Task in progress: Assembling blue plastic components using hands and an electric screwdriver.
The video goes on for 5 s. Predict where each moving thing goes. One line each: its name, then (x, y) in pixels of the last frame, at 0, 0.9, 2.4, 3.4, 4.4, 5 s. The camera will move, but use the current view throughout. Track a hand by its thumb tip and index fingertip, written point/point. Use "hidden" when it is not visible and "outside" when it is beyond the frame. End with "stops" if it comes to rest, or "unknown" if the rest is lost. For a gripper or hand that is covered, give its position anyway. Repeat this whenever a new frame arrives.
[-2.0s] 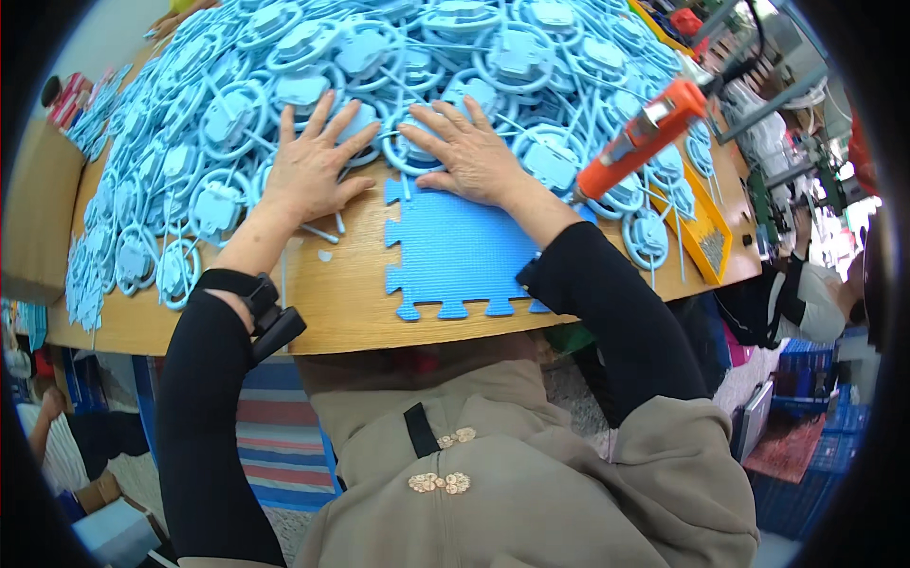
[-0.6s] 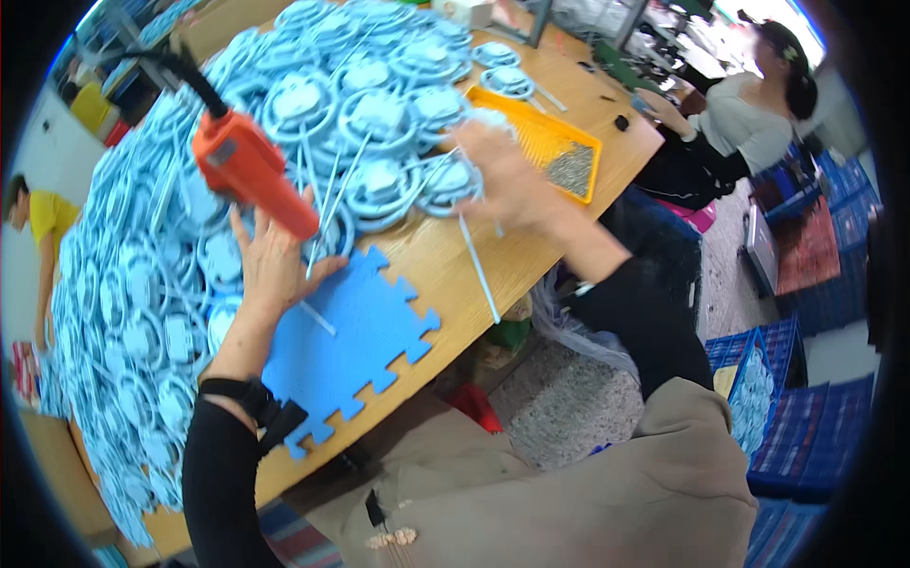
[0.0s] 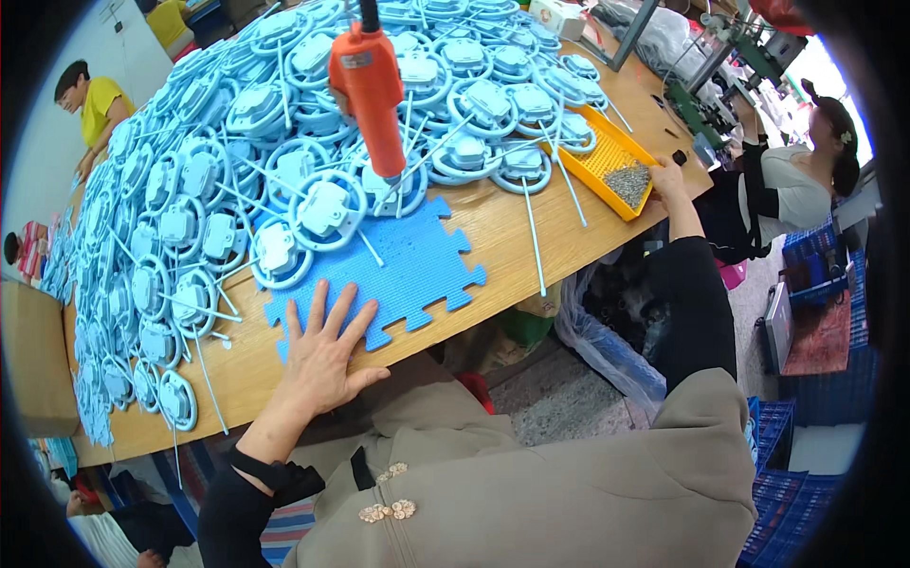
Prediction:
yellow tray of screws: (604, 159) (664, 133) (419, 292) (359, 340) (321, 270) (291, 281)
blue plastic wheel with stem: (573, 131) (643, 98) (436, 305) (336, 340) (318, 277) (295, 285)
blue plastic wheel with stem: hidden hidden hidden (230, 178) (129, 243) hidden
left hand: (383, 375)/(369, 308) (524, 262)/(536, 222) (349, 277)/(353, 215) (160, 183)/(169, 162) (104, 268)/(100, 257) (250, 332)/(252, 281)
right hand: (641, 163)/(641, 155) (721, 159)/(713, 153) (505, 209)/(492, 205) (426, 249)/(413, 245) (380, 195)/(378, 191) (375, 270)/(372, 246)

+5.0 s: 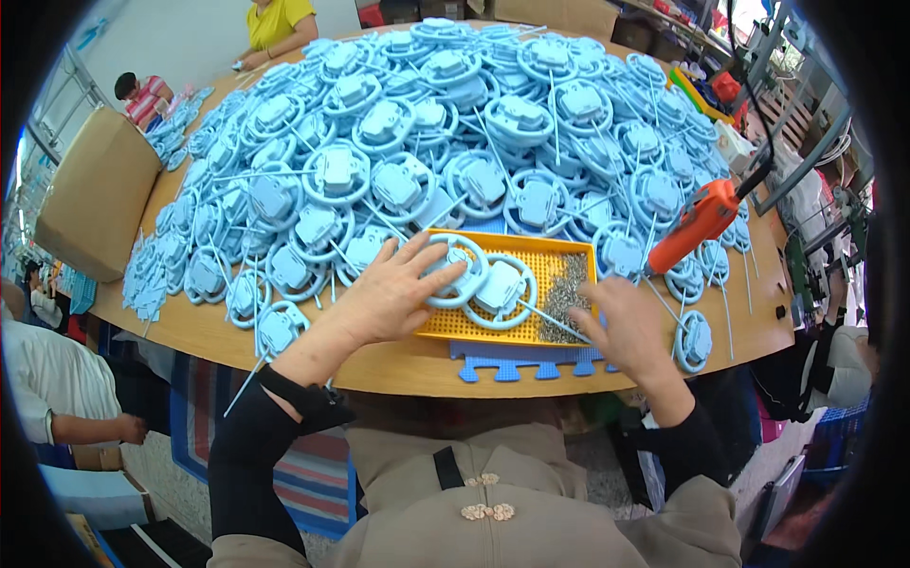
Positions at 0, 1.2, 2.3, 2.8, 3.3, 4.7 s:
orange electric screwdriver: (694, 224) (694, 224) (694, 224) (694, 224) (694, 224) (697, 203)
blue plastic wheel with stem: (499, 290) (499, 290) (324, 304) stops
blue plastic wheel with stem: (451, 270) (268, 343) stops
blue plastic wheel with stem: (692, 341) (692, 341) (705, 423) (291, 264) (271, 282) (271, 282)
left hand: (424, 308)/(459, 266) (311, 174)/(310, 135) (347, 346)/(341, 307) (328, 349)/(287, 304) (316, 345)/(285, 311) (453, 298)/(443, 257)
right hand: (578, 312)/(583, 291) (479, 253)/(478, 219) (733, 447)/(723, 396) (298, 283)/(289, 235) (511, 335)/(513, 298) (679, 205)/(668, 172)

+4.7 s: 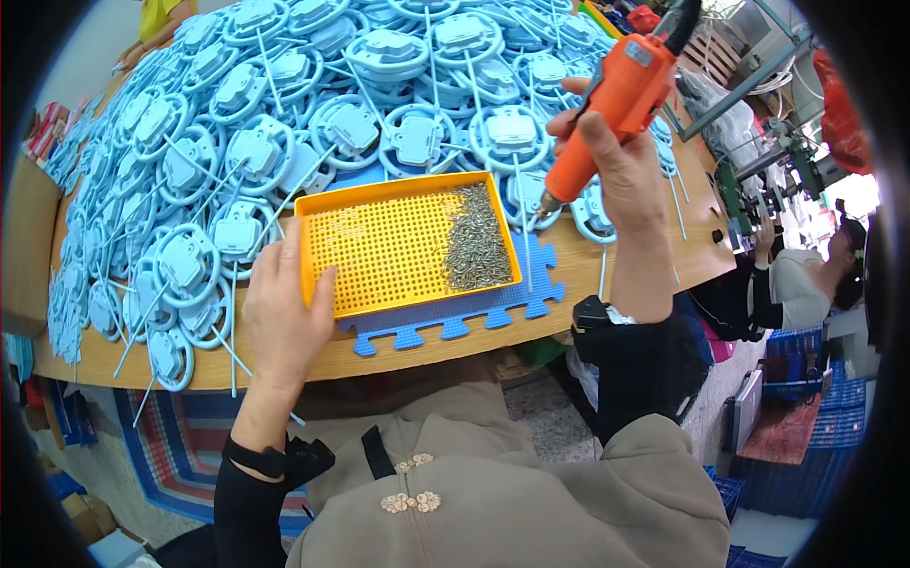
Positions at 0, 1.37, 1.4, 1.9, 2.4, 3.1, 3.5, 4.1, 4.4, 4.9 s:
orange electric screwdriver: (611, 114) (464, 85) (471, 84) (515, 107) (415, 113) (404, 124) (430, 157) (406, 297) (402, 303) (445, 193)
yellow tray of screws: (405, 244) (382, 244) stops
blue plastic wheel with stem: hidden (358, 157) (358, 157) (367, 160) (309, 389) (337, 362) (338, 367) (341, 375) (339, 375) (280, 410)
left hand: (327, 270)/(306, 225) (273, 331)/(240, 294) (274, 329)/(242, 293) (360, 186)/(351, 187) (283, 430)/(274, 425) (332, 406)/(323, 375) (374, 398)/(341, 343) (373, 392)/(345, 339) (374, 391)/(345, 340) (299, 438)/(253, 391)
right hand: (586, 118)/(570, 86) (423, 88)/(406, 92) (433, 82)/(414, 89) (499, 109)/(463, 106) (365, 125)/(367, 124) (354, 138)/(364, 145) (443, 143)/(382, 141) (361, 356)/(349, 298) (342, 373)/(345, 311) (430, 203)/(386, 183)

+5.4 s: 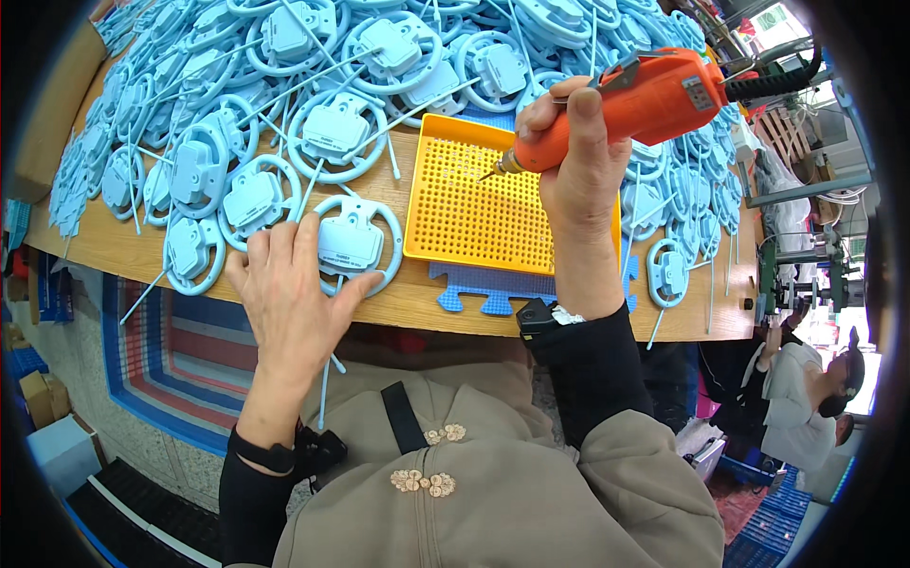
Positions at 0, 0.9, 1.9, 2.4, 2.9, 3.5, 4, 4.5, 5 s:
orange electric screwdriver: (626, 109) (681, 192) (568, 238) (647, 110) (628, 106) (713, 139) (747, 239) (729, 229) (633, 282)
blue plastic wheel with stem: (284, 333) (175, 337) stops
blue plastic wheel with stem: (351, 244) (424, 307) (419, 306) hidden hidden hidden hidden hidden (261, 392)
blue plastic wheel with stem: (337, 133) (337, 133) (337, 133) (337, 133) (344, 135) (330, 136) (332, 127) (337, 205) (416, 317)
left hand: (361, 281)/(317, 226) (431, 341)/(405, 275) (422, 342)/(397, 289) (326, 211)/(290, 137) (354, 160)/(330, 103) (343, 138)/(314, 107) (330, 99)/(336, 90) (344, 172)/(350, 157) (429, 335)/(422, 274)
right hand: (584, 96)/(563, 94) (708, 208)/(602, 147) (501, 310)/(468, 241) (604, 91)/(581, 88) (581, 89)/(566, 95) (728, 130)/(654, 93) (785, 261)/(707, 186) (763, 242)/(685, 179) (586, 346)/(502, 239)

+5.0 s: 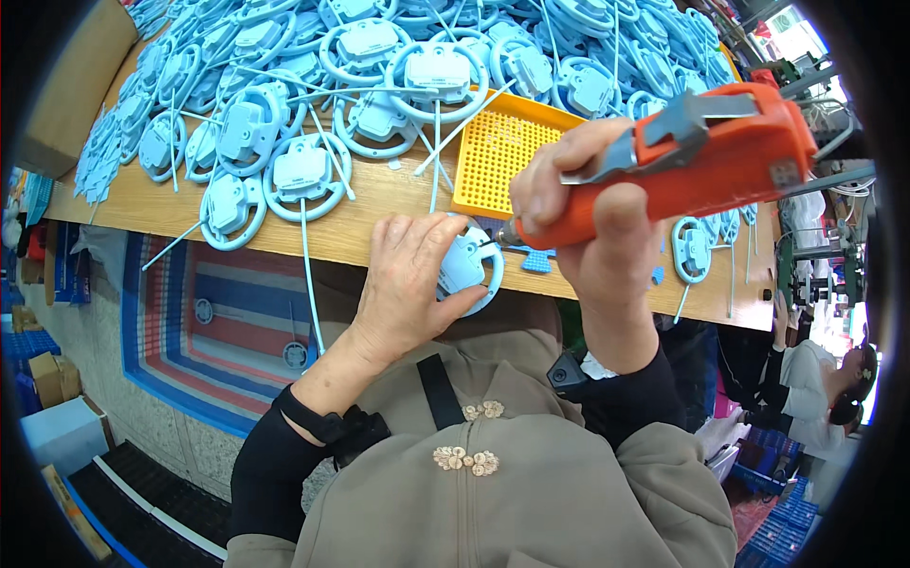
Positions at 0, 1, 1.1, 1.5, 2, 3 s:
orange electric screwdriver: (668, 168) (650, 85) (617, 29) (537, 4) (669, 63) (636, 70)
blue plastic wheel with stem: (232, 209) (232, 209) (232, 209) (232, 209) (236, 201) (275, 232)
blue plastic wheel with stem: (461, 267) (450, 268) (447, 269) (319, 333) hidden hidden
left hand: (471, 290)/(469, 223) (467, 280)/(468, 204) (464, 282)/(466, 207) (332, 364)/(291, 265) (247, 227)/(216, 184) (261, 275)/(243, 212)
right hand: (642, 208)/(559, 152) (625, 66)/(561, 70) (569, 5)/(530, 18) outside/(483, 5) (643, 44)/(609, 45) (597, 55)/(585, 72)

